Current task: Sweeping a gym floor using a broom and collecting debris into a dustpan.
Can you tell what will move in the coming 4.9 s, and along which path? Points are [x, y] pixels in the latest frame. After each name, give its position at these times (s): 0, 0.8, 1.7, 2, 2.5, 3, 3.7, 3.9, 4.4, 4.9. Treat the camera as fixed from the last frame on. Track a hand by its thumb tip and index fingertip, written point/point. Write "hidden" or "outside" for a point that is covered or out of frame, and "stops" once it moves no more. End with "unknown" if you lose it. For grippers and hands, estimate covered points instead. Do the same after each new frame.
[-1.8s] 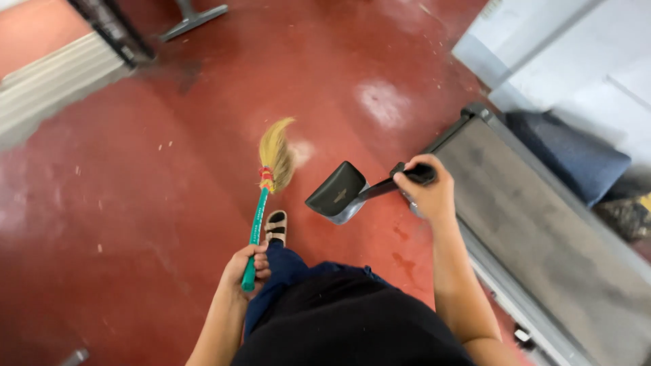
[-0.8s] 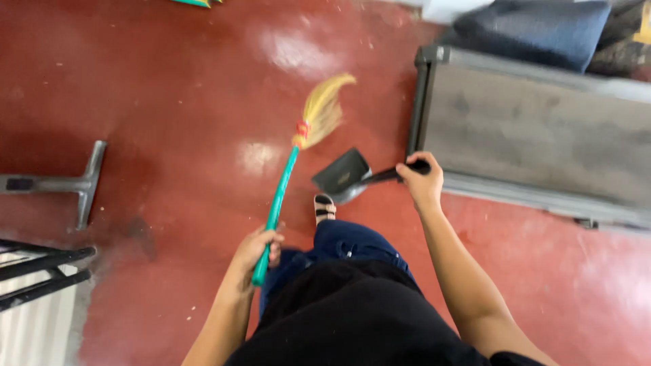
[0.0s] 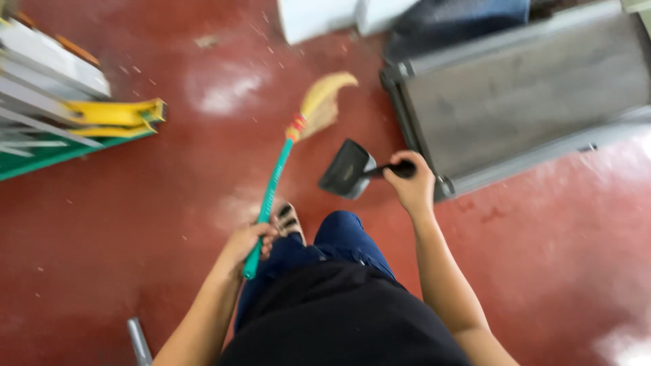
straw broom with teal handle: [289, 144] [176, 60] outside outside outside outside [282, 46] [308, 14] [339, 49] [371, 131]
black long-handled dustpan: [356, 172] [217, 55] outside outside outside outside [313, 76] [345, 103] [381, 129] [418, 160]
left hand: [273, 230]/[273, 228] [190, 111]/[189, 114] outside [83, 8]/[83, 9] [98, 29]/[96, 35] outside [207, 72]/[206, 80] [246, 55]/[242, 61] [305, 104]/[299, 89] [338, 191]/[334, 187]
right hand: [387, 174]/[393, 163] [240, 48]/[240, 29] outside outside outside [229, 0]/[250, 6] [323, 103]/[340, 114] [354, 130]/[369, 142] [388, 166]/[401, 176] [418, 195]/[427, 205]

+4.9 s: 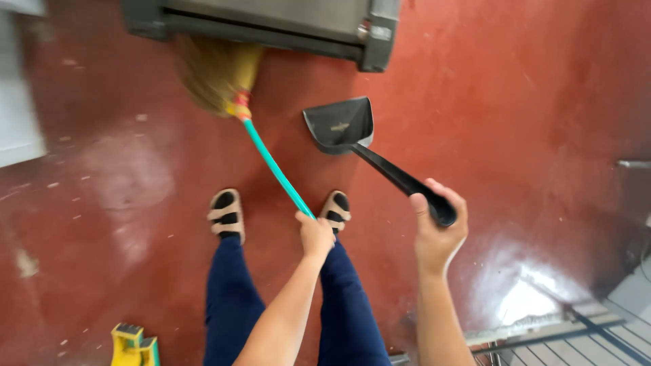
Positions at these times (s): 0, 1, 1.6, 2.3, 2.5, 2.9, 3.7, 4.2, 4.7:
straw broom with teal handle: [246, 120] [287, 80] [265, 75] [286, 73] [279, 97] [260, 88] [141, 196] [368, 169] [224, 214]
black long-handled dustpan: [349, 139] [374, 126] [363, 130] [377, 113] [385, 110] [404, 133] [433, 157] [447, 148] [506, 142]
left hand: [319, 220]/[309, 217] [284, 157]/[279, 148] [310, 138]/[300, 135] [238, 170]/[235, 161] [220, 225]/[214, 213] [273, 208]/[259, 200] [212, 258]/[214, 261] [384, 256]/[369, 255] [260, 255]/[276, 269]
right hand: [412, 193]/[436, 189] [468, 201]/[483, 195] [468, 214]/[472, 211] [451, 175]/[473, 168] [440, 158]/[462, 157] [444, 153]/[458, 161] [491, 177]/[505, 176] [497, 156]/[505, 149] [575, 162]/[587, 152]

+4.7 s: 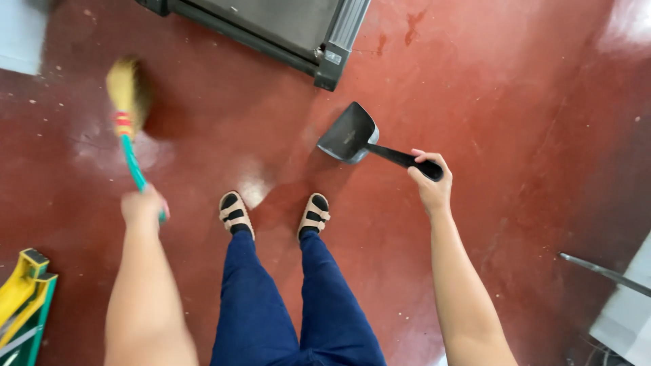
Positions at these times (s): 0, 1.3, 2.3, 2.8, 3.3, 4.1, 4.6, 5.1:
straw broom with teal handle: [125, 136] [285, 193] outside [480, 6] [524, 55] [462, 155] [404, 163] [215, 270]
black long-handled dustpan: [359, 140] [384, 174] [462, 127] [480, 127] [495, 141] [502, 167] [457, 166] [277, 252]
left hand: [147, 185]/[157, 202] [262, 249]/[263, 273] [404, 15]/[393, 21] [454, 54]/[440, 58] [456, 77]/[440, 74] [410, 216]/[395, 206] [346, 294]/[338, 268] outside
right hand: [410, 171]/[418, 164] [420, 201]/[431, 194] [487, 178]/[501, 179] [514, 177]/[529, 177] [514, 182]/[529, 181] [511, 184]/[519, 184] [504, 168]/[517, 167] [344, 220]/[357, 220]

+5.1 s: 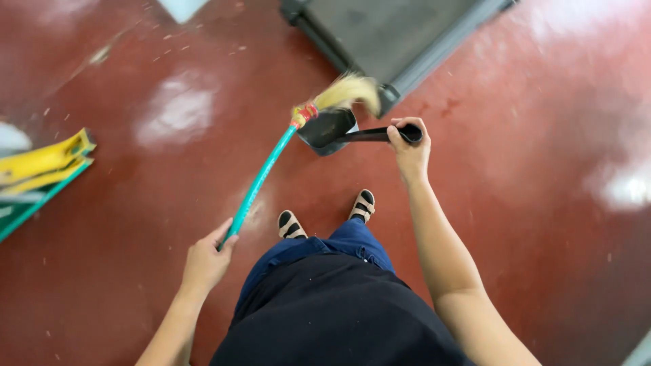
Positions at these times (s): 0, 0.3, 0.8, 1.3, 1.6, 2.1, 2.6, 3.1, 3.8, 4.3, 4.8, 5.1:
straw broom with teal handle: [292, 129] [203, 146] [144, 140] [106, 73] [93, 60] outside outside outside outside outside outside outside
black long-handled dustpan: [338, 133] [249, 134] [167, 108] [131, 22] [102, 2] outside outside outside outside outside outside outside
left hand: [237, 241]/[235, 223] [184, 277]/[179, 259] [179, 264]/[167, 251] [172, 193]/[160, 187] [162, 175]/[153, 172] [26, 159]/[25, 156] outside outside outside outside outside outside
right hand: [391, 126]/[400, 127] [303, 103]/[310, 101] [191, 36]/[194, 27] outside outside outside outside outside outside outside outside outside

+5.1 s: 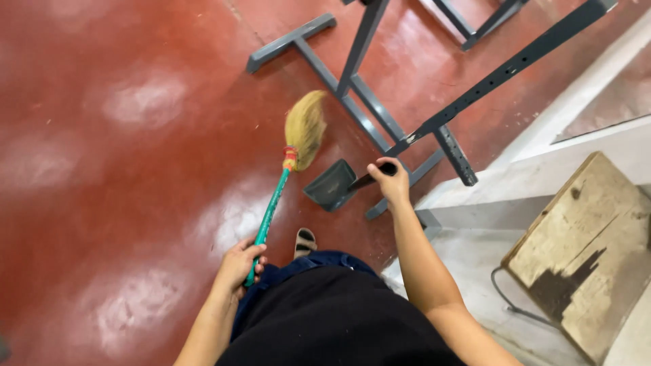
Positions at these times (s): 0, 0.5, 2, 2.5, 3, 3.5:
straw broom with teal handle: [287, 171] [296, 127] [320, 94] [231, 105] [78, 28] outside
black long-handled dustpan: [341, 186] [351, 143] [348, 145] [271, 129] [142, 54] outside
left hand: [262, 246]/[258, 239] [265, 164]/[260, 166] [242, 102]/[246, 109] [191, 139]/[193, 144] [58, 83]/[59, 91] [44, 4]/[44, 11]
right hand: [367, 168]/[377, 162] [370, 139]/[380, 138] [369, 159]/[378, 161] [300, 110]/[309, 115] [166, 34]/[181, 36] outside

